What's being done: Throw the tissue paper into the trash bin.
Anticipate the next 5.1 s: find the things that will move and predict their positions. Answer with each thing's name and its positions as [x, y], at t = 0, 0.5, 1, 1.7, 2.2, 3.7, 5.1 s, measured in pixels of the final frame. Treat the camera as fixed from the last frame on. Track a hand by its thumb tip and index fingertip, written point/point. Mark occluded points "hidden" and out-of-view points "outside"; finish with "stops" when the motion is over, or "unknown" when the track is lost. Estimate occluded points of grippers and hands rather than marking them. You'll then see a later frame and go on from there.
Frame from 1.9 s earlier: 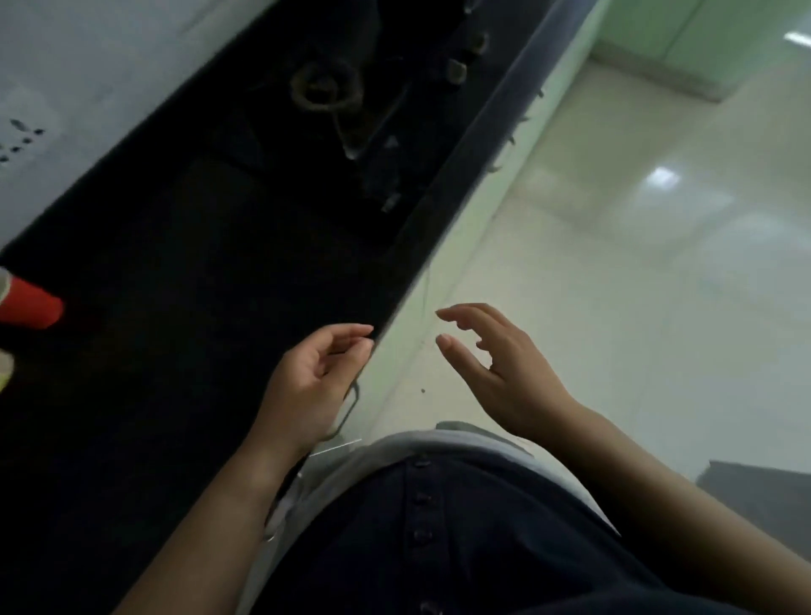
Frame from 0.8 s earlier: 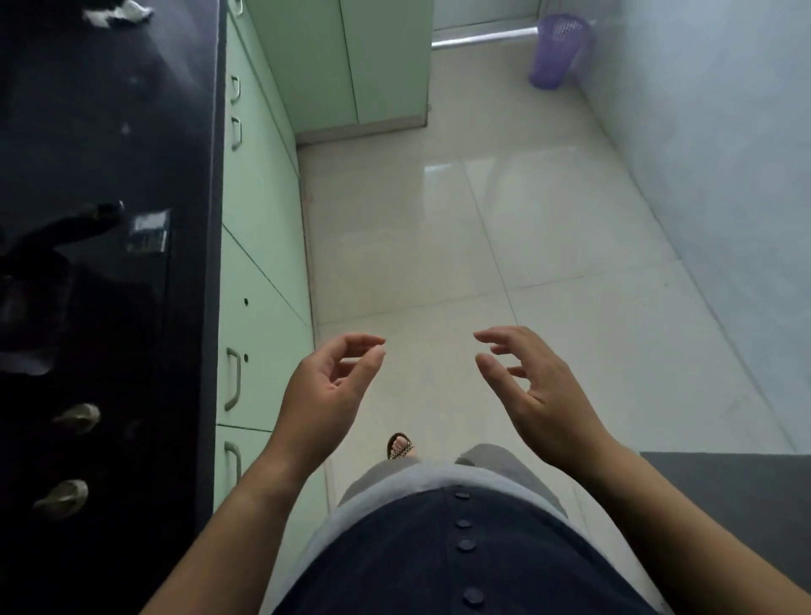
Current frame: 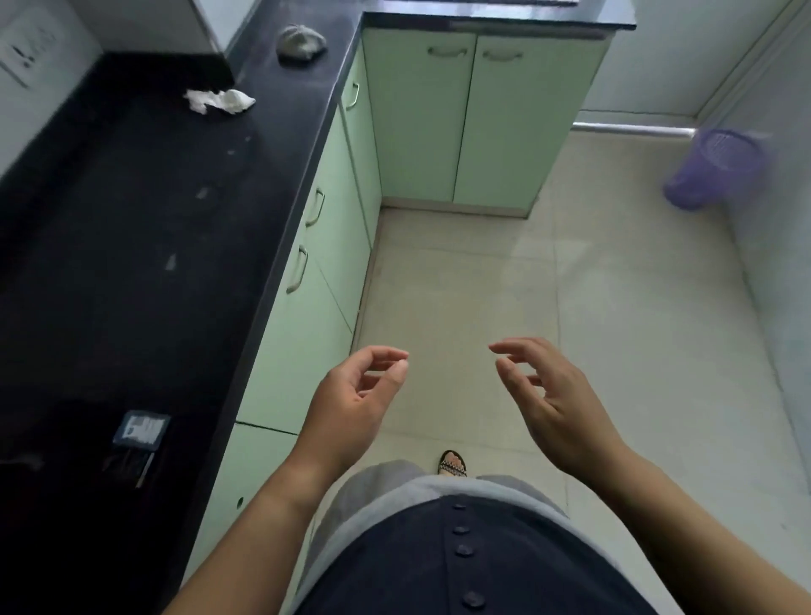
crumpled white tissue paper: [219, 100] [219, 100] [219, 100] [214, 106] [192, 104] [333, 83] [784, 127]
left hand: [404, 364]/[411, 359] [306, 144]/[313, 142] [198, 92]/[200, 98] [197, 136]/[168, 136] [191, 126]/[170, 140] [254, 74]/[256, 74] [749, 51]/[753, 56]
right hand: [500, 363]/[486, 352] [353, 114]/[354, 129] [225, 37]/[229, 43] [224, 108]/[206, 99] [191, 98]/[173, 86] [308, 62]/[321, 68] [797, 82]/[797, 86]

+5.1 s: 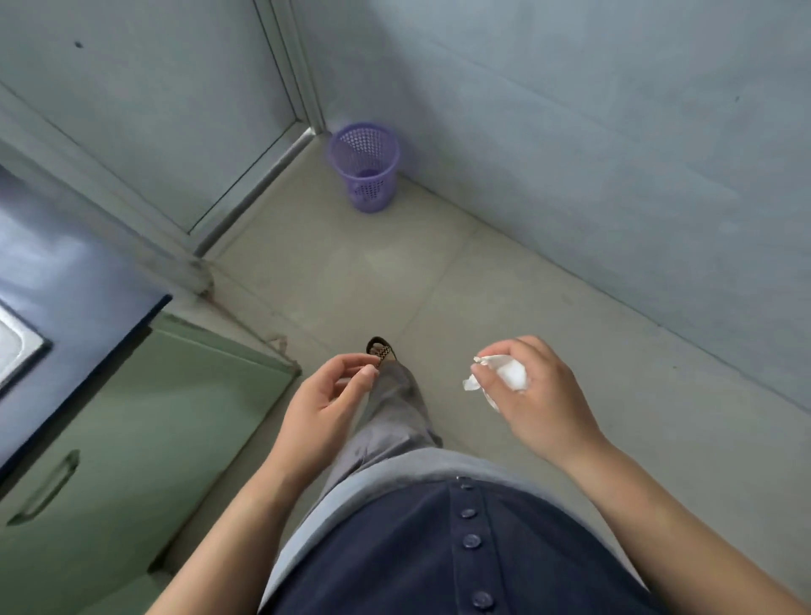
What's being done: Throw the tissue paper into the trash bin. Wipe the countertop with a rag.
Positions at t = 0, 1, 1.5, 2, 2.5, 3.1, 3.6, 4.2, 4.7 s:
crumpled white tissue paper: [501, 375] outside [374, 101] [364, 169] [366, 177] [366, 177] [366, 177] hidden hidden
left hand: [374, 370]/[384, 367] outside [319, 78]/[320, 89] [332, 159]/[326, 156] [320, 128]/[319, 138] outside outside [314, 20]/[320, 20] [318, 199]/[315, 187]
right hand: [474, 369]/[477, 365] outside [354, 73]/[358, 75] [350, 152]/[353, 151] [346, 133]/[350, 134] outside outside outside [296, 112]/[301, 124]

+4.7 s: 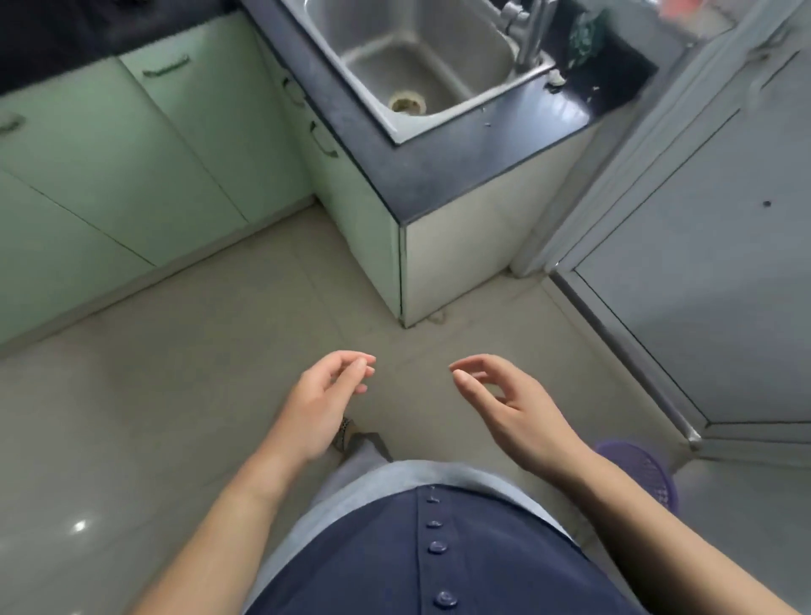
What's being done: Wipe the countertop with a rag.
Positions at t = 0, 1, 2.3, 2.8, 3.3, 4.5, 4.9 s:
left hand: [362, 362]/[380, 365] [30, 33]/[49, 35] [72, 18]/[59, 0] [72, 18]/outside outside outside outside
right hand: [456, 373]/[448, 375] [108, 17]/[109, 25] outside [99, 2]/outside outside outside outside

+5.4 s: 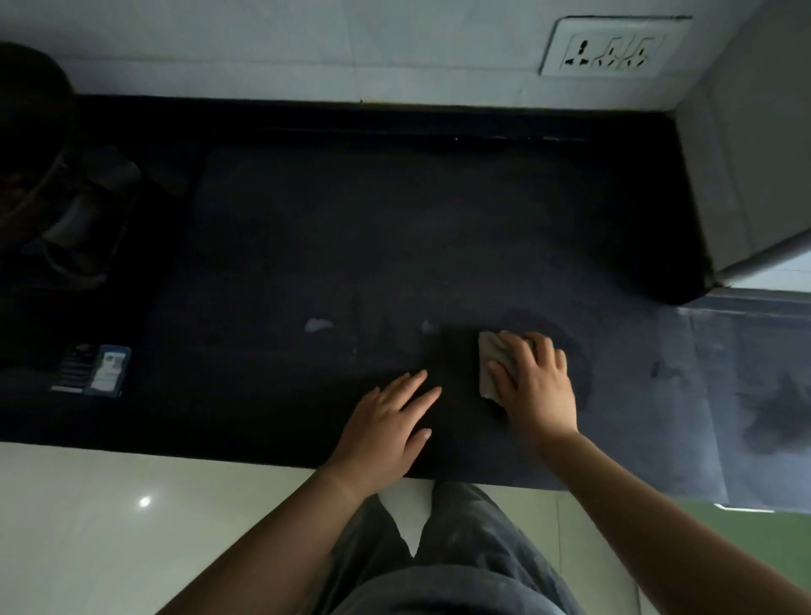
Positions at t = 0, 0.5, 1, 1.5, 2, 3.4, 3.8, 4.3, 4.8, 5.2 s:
gray textured rag: [498, 364] [414, 356] [319, 352] [299, 320] [314, 308] [434, 346] [493, 289] [527, 311] [422, 393] [465, 412]
left hand: [428, 424]/[439, 382] [267, 365]/[264, 330] [256, 368]/[257, 333] [258, 369]/[257, 333] [257, 367]/[256, 333] [373, 341]/[363, 298] [432, 362]/[409, 324] [430, 366]/[408, 326] [353, 419]/[347, 370] [362, 435]/[368, 374]
right hand: [494, 362]/[504, 331] [408, 355]/[425, 325] [315, 348]/[332, 319] [294, 316]/[308, 292] [311, 303]/[329, 281] [432, 343]/[442, 318] [496, 284]/[506, 260] [534, 304]/[545, 285] [419, 397]/[431, 367] [470, 406]/[488, 384]

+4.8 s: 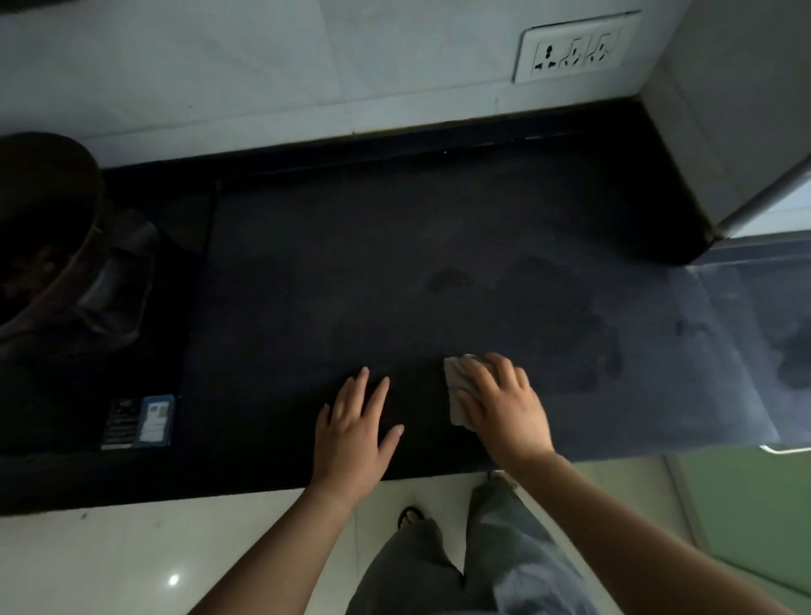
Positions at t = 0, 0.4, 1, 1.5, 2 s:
gray textured rag: [463, 387] [508, 397] [788, 557] outside outside
left hand: [400, 425]/[384, 379] [414, 437]/[407, 378] [636, 477]/[606, 410] [807, 386]/[762, 343] [779, 388]/[738, 343]
right hand: [461, 390]/[465, 362] [512, 390]/[524, 366] [801, 546]/outside outside outside

